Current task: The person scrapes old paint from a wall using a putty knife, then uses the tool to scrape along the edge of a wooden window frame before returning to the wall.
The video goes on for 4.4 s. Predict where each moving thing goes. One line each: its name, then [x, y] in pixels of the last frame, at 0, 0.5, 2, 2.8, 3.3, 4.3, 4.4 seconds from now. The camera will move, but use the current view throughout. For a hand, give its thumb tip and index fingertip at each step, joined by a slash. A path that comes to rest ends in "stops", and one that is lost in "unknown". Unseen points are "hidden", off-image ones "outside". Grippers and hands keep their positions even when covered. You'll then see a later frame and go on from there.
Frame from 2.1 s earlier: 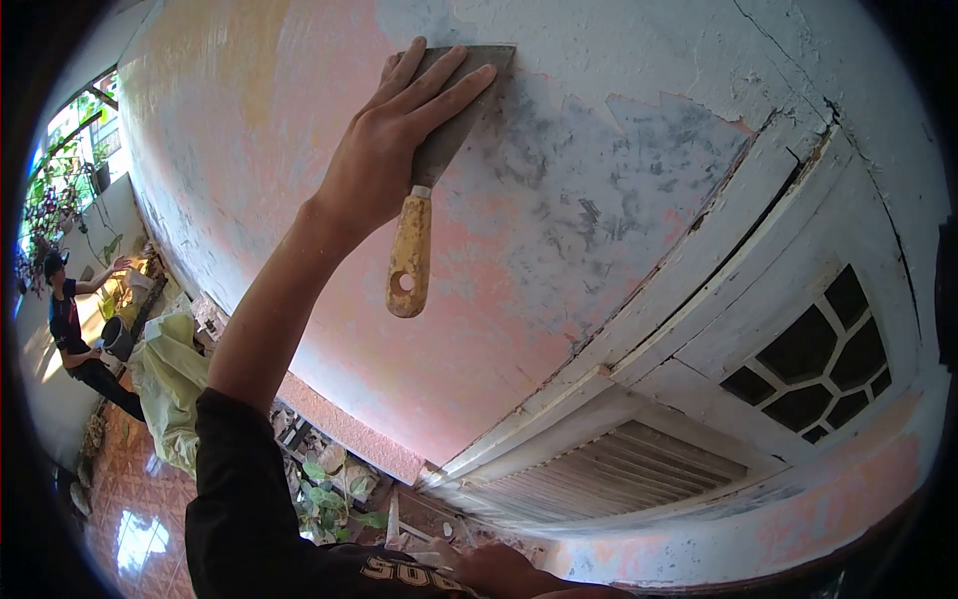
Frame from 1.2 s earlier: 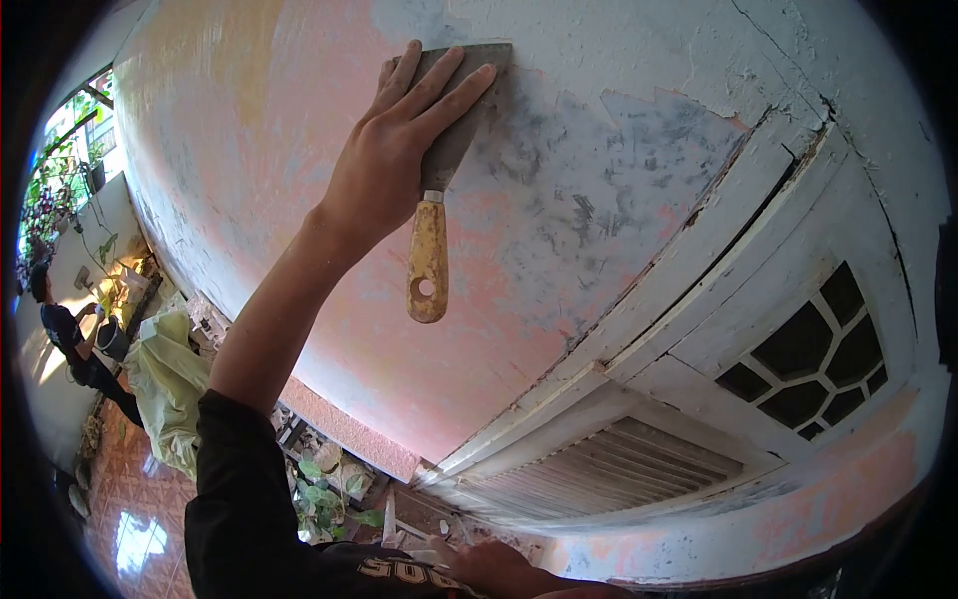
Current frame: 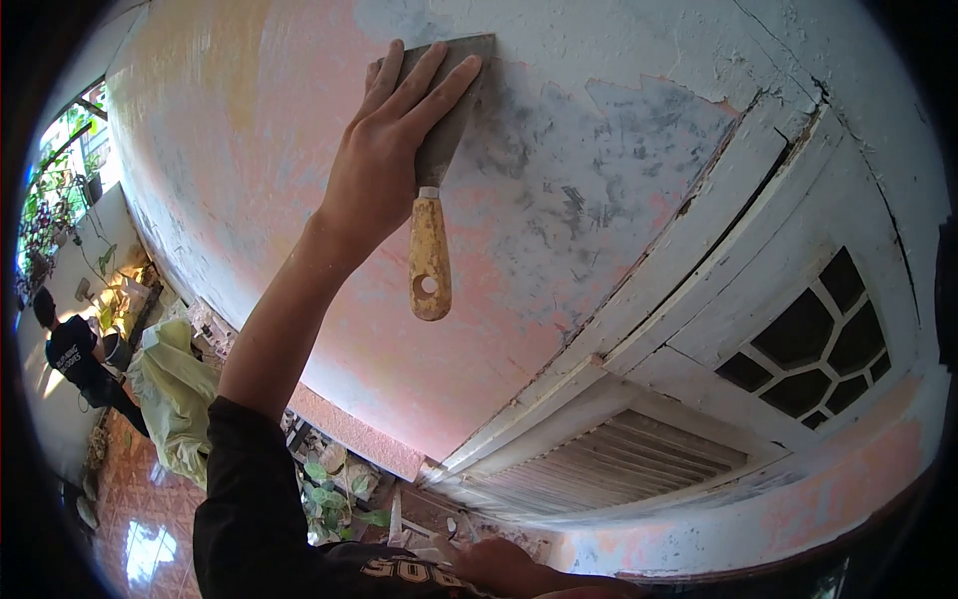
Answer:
putty knife with yellowish handle: [431, 178] [430, 180] [442, 195] [439, 188] [436, 183] [444, 177] [446, 180]
left hand: [432, 128]/[482, 57] [431, 131]/[479, 62] [435, 147]/[480, 74] unknown

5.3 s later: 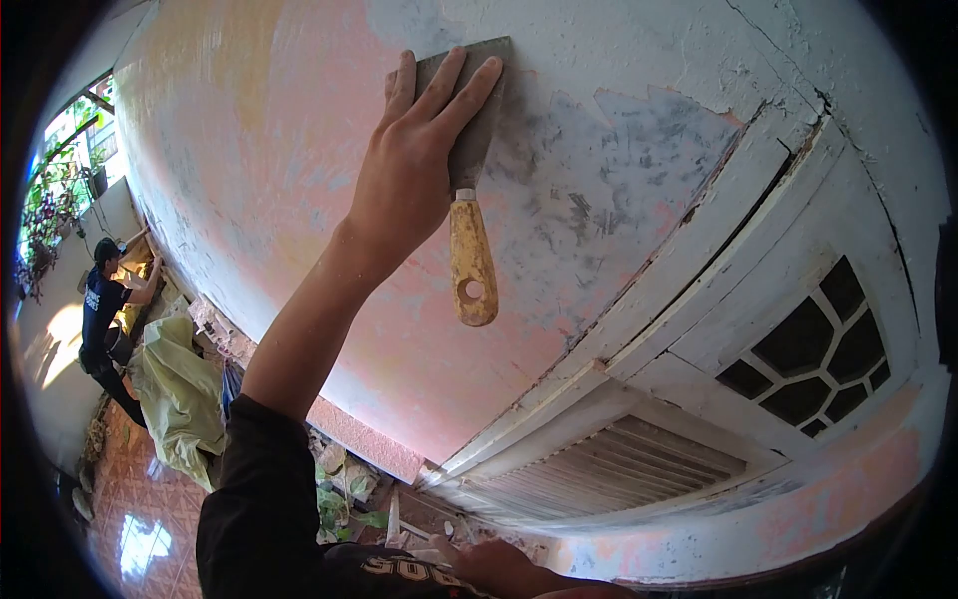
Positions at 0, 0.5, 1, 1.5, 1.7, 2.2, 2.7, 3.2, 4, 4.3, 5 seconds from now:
putty knife with yellowish handle: [464, 181] [464, 187] [469, 177] [470, 186] [476, 177] [464, 185] [466, 183] [475, 183] [484, 180] [447, 253] [436, 348]
left hand: [458, 132]/[500, 61] [459, 139]/[500, 68] [460, 132]/[504, 56] [457, 143]/[502, 65] [459, 135]/[504, 57] [456, 141]/[500, 63] [455, 142]/[498, 61] [465, 143]/[502, 61] [469, 136]/[510, 56] [449, 208]/[472, 146] [445, 318]/[450, 302]
right hand: [458, 570]/[435, 537] [464, 563]/[446, 534] [457, 566]/[441, 537] [456, 567]/[442, 539] [455, 567]/[443, 539] [455, 568]/[445, 540] [454, 567]/[446, 542] [455, 563]/[450, 546] [455, 565]/[456, 557] [454, 564]/[451, 552] [451, 560]/[438, 541]

